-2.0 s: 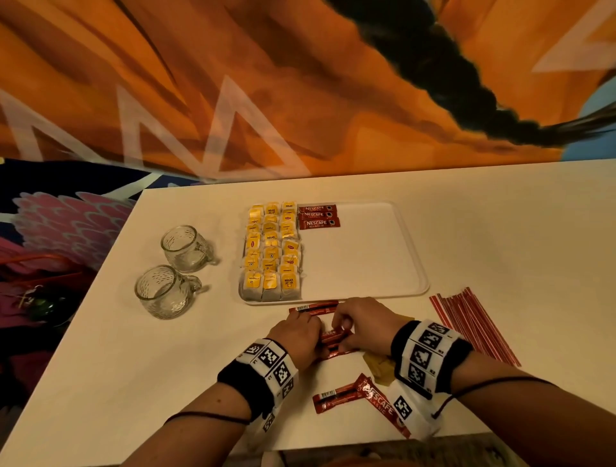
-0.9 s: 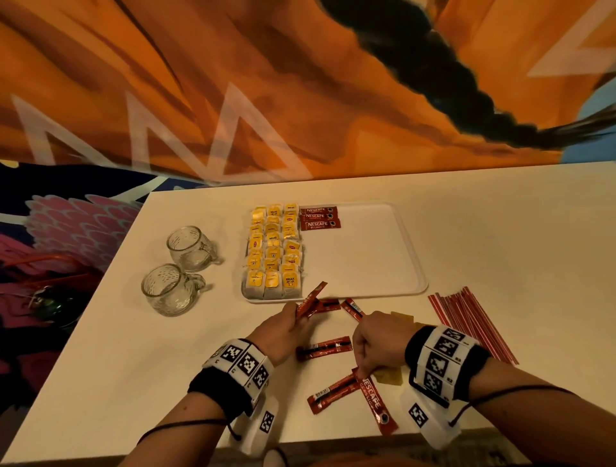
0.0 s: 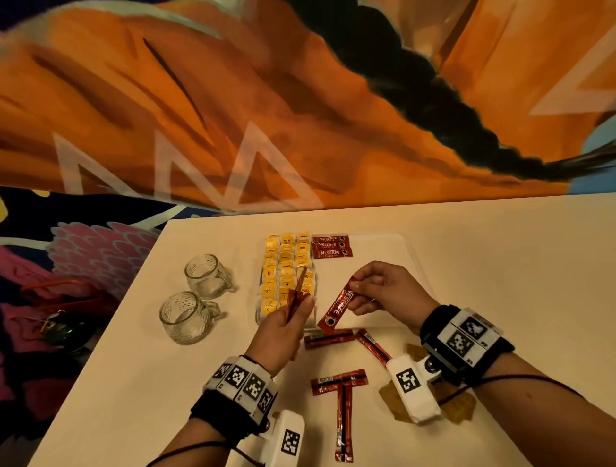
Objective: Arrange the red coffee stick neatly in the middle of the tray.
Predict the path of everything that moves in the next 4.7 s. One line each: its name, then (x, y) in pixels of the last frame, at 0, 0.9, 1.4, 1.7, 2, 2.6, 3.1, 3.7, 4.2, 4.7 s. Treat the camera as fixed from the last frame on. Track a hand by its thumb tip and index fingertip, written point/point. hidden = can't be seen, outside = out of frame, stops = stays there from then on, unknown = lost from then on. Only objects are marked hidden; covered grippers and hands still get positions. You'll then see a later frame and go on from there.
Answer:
red coffee stick: (338, 307) (311, 271) (345, 269) (337, 263) (333, 262) (331, 254) stops
red coffee stick: hidden hidden hidden hidden hidden (307, 278) (319, 266) (346, 272) (339, 266) (328, 256)
red coffee sticks: (295, 299) (277, 259) (276, 272) (277, 273) (282, 275) (305, 288) (278, 270) (282, 280) (280, 282) (289, 275)
left hand: (312, 298)/(304, 324) (299, 266)/(297, 268) (293, 273)/(294, 276) (292, 278)/(294, 279) (296, 279)/(298, 286) (311, 292)/(305, 292) (295, 271)/(295, 282) (285, 291)/(291, 298) (289, 285)/(293, 287) (305, 277)/(310, 288)
right hand: (353, 286)/(352, 284) (326, 279)/(328, 280) (360, 265)/(364, 271) (350, 258)/(360, 266) (346, 256)/(359, 265) (321, 263)/(313, 264) (340, 261)/(334, 252) (364, 272)/(368, 279) (353, 265)/(364, 270) (312, 261)/(314, 273)

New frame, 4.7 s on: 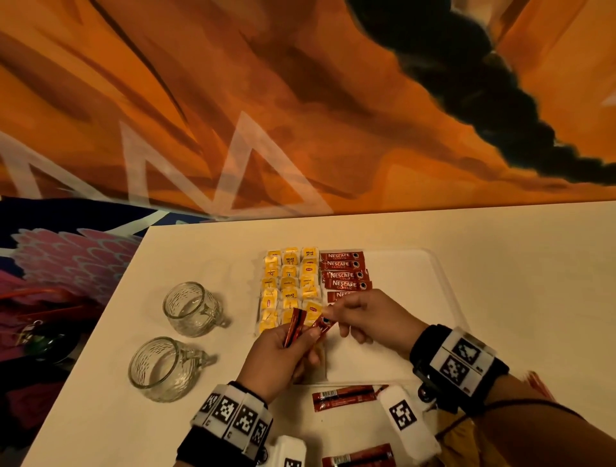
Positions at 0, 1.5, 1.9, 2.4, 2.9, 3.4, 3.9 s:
red coffee stick: (321, 325) (351, 304) stops
red coffee sticks: (295, 327) (291, 321) (321, 329) (326, 326) (366, 325) (350, 315) (352, 319)
left hand: (316, 327)/(322, 340) (290, 333)/(293, 341) (315, 337)/(317, 340) (306, 335)/(309, 324) (306, 358)/(313, 353) (306, 362)/(314, 356) (367, 459)/(341, 423)
right hand: (325, 308)/(327, 320) (367, 299)/(386, 308) (335, 296)/(335, 311) (348, 317)/(344, 309) (388, 318)/(386, 321) (368, 310)/(376, 313) (391, 385)/(405, 389)

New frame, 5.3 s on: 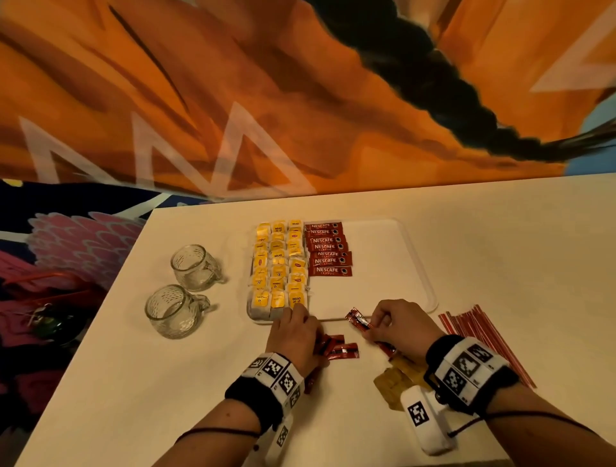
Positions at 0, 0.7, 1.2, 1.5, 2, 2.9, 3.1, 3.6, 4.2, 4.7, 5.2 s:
red coffee stick: (371, 331) (341, 307) (325, 295) (309, 279) (315, 259) (322, 249) (317, 246) stops
red coffee stick: (330, 341) (291, 306) (285, 274) (289, 273) (287, 264) (284, 269) (292, 267) (310, 279) (311, 259) (310, 266) (316, 273)
red coffee stick: (338, 351) (290, 315) (278, 282) (282, 279) (280, 273) (275, 282) (284, 290) (271, 260) (274, 259) (278, 261) (282, 266)
red coffee stick: (312, 379) (284, 338) hidden hidden hidden hidden (290, 312) hidden hidden hidden hidden
left hand: (329, 358)/(319, 323) (286, 318)/(286, 311) (304, 283)/(303, 285) (306, 281)/(303, 289) (303, 277)/(298, 283) (292, 285)/(292, 291) (292, 282)/(297, 290) (283, 275)/(288, 272) (298, 275)/(291, 270) (302, 274)/(300, 274) (303, 285)/(301, 280)
right hand: (363, 335)/(372, 330) (342, 302)/(345, 301) (325, 277)/(315, 298) (320, 276)/(324, 291) (342, 273)/(338, 279) (346, 273)/(357, 280) (342, 261)/(357, 262) (328, 270)/(324, 261) (332, 278)/(329, 256) (327, 276)/(322, 263) (335, 272)/(337, 277)

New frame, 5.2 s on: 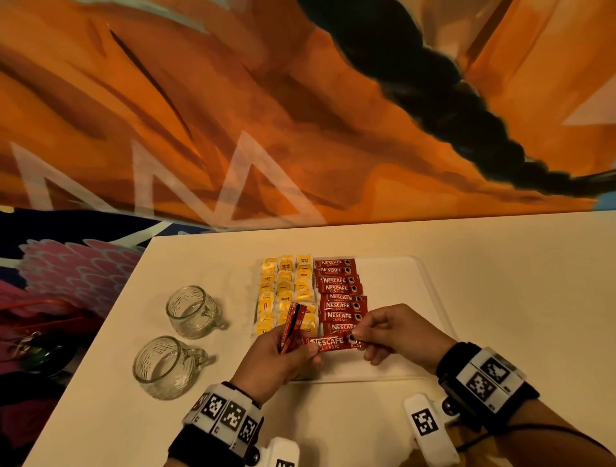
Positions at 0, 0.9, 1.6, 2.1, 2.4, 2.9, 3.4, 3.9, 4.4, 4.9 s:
red coffee stick: (334, 342) (348, 338) (345, 337) stops
red coffee stick: (293, 326) (306, 333) (322, 344) (322, 331) (358, 338) (348, 356) (345, 350) stops
red coffee stick: hidden hidden hidden (280, 336) (283, 339) (288, 348) (292, 356) (323, 350) (317, 339) (330, 334)
left hand: (316, 349)/(313, 341) (301, 339)/(298, 347) (314, 345)/(308, 323) (311, 339)/(308, 341) (299, 341)/(301, 344) (300, 336)/(303, 355) (316, 373)/(315, 346) (334, 365)/(324, 335) (312, 357)/(305, 342) (307, 362)/(310, 367)
right hand: (353, 333)/(355, 337) (362, 320)/(383, 337) (335, 341)/(332, 326) (349, 326)/(343, 322) (382, 329)/(379, 327) (364, 351)/(375, 356) (348, 342)/(355, 326) (339, 338)/(341, 340) (347, 335)/(346, 328) (341, 336)/(338, 336)

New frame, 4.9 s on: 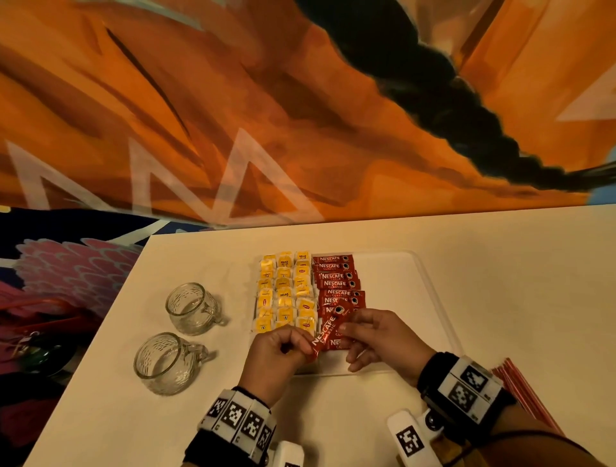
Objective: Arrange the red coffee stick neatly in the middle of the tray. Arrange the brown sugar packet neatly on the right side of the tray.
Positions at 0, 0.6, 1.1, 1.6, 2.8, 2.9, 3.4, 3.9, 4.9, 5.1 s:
red coffee stick: (329, 327) (327, 337) (323, 328) (353, 362) (351, 357) stops
bunch of brown sugar packets: (442, 440) (442, 440) (442, 440) (442, 440) outside outside outside outside (243, 423) (196, 396)
left hand: (306, 356)/(310, 360) (304, 362)/(310, 365) (306, 333)/(300, 341) (300, 352)/(306, 355) outside/(435, 423) outside/(436, 427) (439, 461)/(429, 426) (399, 403)/(401, 375) (310, 357)/(318, 342) (285, 351)/(296, 336)
right hand: (339, 330)/(337, 330) (340, 309)/(342, 321) (347, 325)/(354, 328) (372, 356)/(384, 365) outside/(443, 427) outside/(441, 434) (448, 443)/(438, 430) (437, 392)/(432, 408) (330, 354)/(331, 356) (338, 340)/(336, 345)

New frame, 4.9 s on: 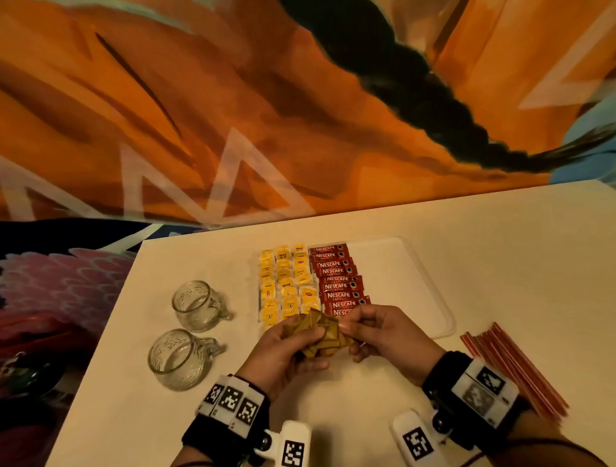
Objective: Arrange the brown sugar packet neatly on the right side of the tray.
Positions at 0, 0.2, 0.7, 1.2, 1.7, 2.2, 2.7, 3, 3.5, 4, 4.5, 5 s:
bunch of brown sugar packets: (319, 333) (291, 327) (329, 321) (332, 295) (313, 302) (316, 297) (334, 291) (329, 293) (325, 292) (318, 299) (321, 286) (322, 292)
brown sugar packet: hidden (335, 323) (358, 330) (361, 289) (364, 245) stops
brown sugar packet: hidden hidden hidden hidden hidden hidden hidden (355, 285) (357, 284) (378, 243) (373, 240) (380, 236)
left hand: (323, 332)/(327, 319) (299, 329)/(307, 316) (344, 320)/(340, 306) (349, 294)/(339, 285) (330, 301)/(322, 293) (331, 293)/(325, 288) (351, 290)/(345, 283) (352, 289)/(338, 282) (344, 288)/(335, 282) (318, 285)/(325, 288) (330, 280)/(321, 276) (344, 290)/(337, 282)
right hand: (341, 327)/(341, 329) (347, 314)/(345, 319) (356, 308)/(357, 311) (368, 289)/(369, 294) (367, 244)/(370, 252) (359, 248)/(372, 253) (348, 274)/(349, 276) (358, 281)/(358, 280) (363, 285)/(364, 290) (382, 241)/(385, 245) (366, 232)/(366, 235) (355, 269)/(354, 274)

